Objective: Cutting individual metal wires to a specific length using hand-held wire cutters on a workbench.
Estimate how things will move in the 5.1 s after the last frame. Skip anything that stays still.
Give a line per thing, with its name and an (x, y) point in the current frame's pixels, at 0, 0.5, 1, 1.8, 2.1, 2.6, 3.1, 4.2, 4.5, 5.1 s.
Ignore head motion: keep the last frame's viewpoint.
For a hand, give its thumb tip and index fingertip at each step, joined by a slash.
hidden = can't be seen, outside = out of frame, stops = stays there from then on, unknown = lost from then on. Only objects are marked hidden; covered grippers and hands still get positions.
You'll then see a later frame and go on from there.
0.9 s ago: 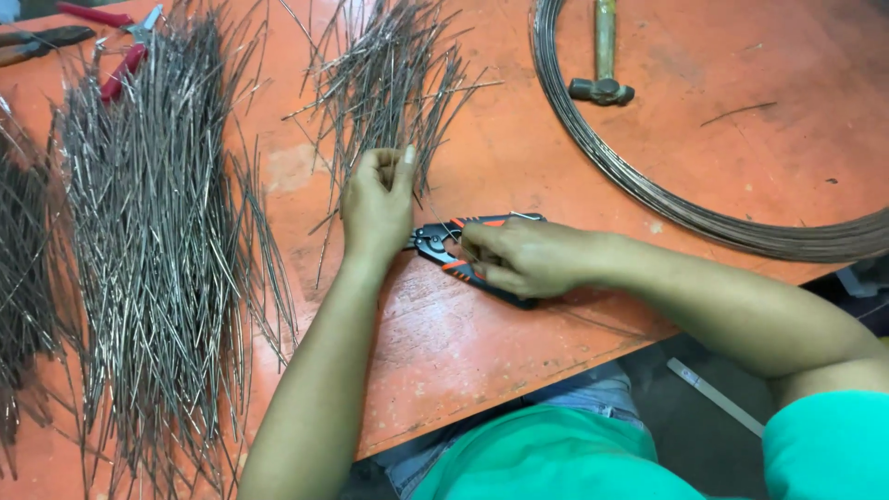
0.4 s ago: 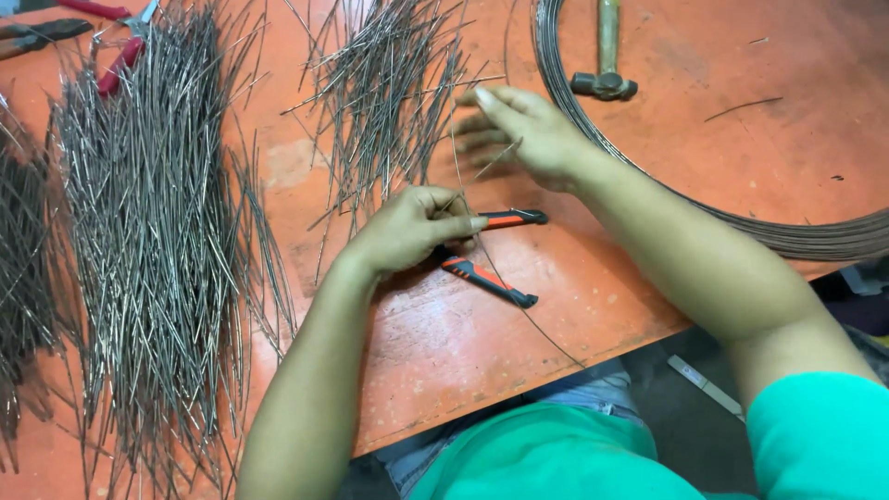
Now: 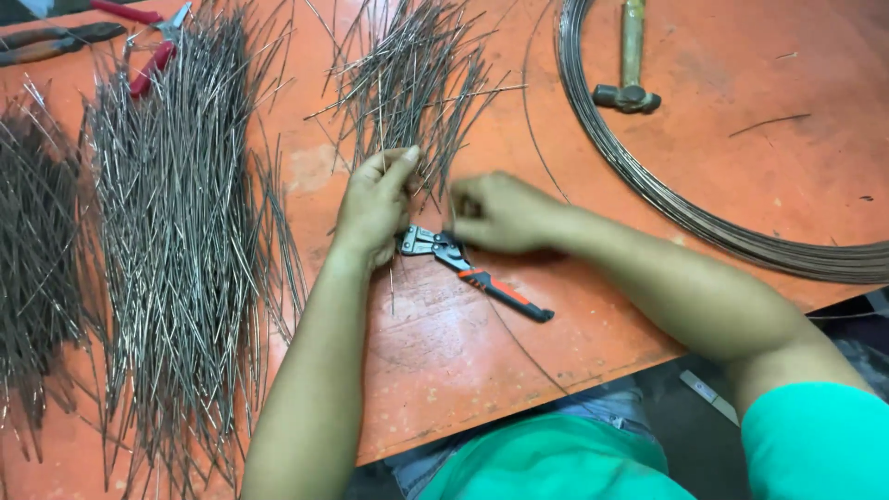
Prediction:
long thin metal wire strand: (444, 222) (435, 219) (478, 204) (466, 238) (480, 211) (443, 221) (480, 198) (481, 204) (428, 219) (482, 200)
left hand: (414, 150)/(418, 153) (452, 178)/(453, 188) (463, 186)/(463, 188) (484, 236)/(472, 243) (468, 191)/(465, 198) (434, 167)/(436, 160) (494, 238)/(485, 237) (443, 167)/(448, 159) (427, 153)/(438, 153) (487, 225)/(465, 228)
right hand: (454, 227)/(455, 221) (475, 177)/(464, 195) (460, 144)/(444, 129) (491, 99)/(479, 95) (466, 149)/(451, 117) (469, 295)/(475, 269) (485, 109)/(477, 80) (463, 165)/(447, 129) (445, 284)/(449, 250) (461, 155)/(447, 138)

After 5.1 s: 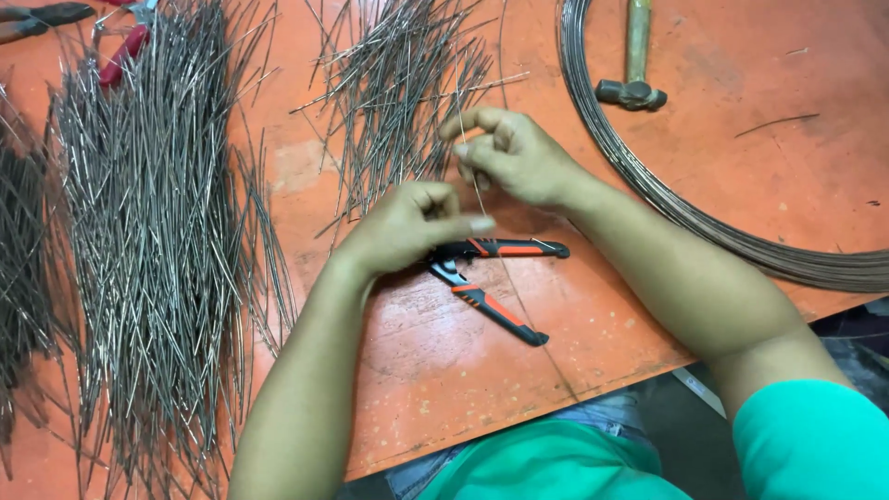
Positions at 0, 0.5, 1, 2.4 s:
long thin metal wire strand: (481, 203) (453, 228) (485, 218) (456, 226)
left hand: (485, 231)/(462, 233) (447, 170)/(447, 170) (481, 206)/(475, 214) (448, 171)/(447, 161)
right hand: (459, 154)/(444, 135) (484, 273)/(480, 285) (464, 176)/(443, 136) (494, 264)/(475, 266)

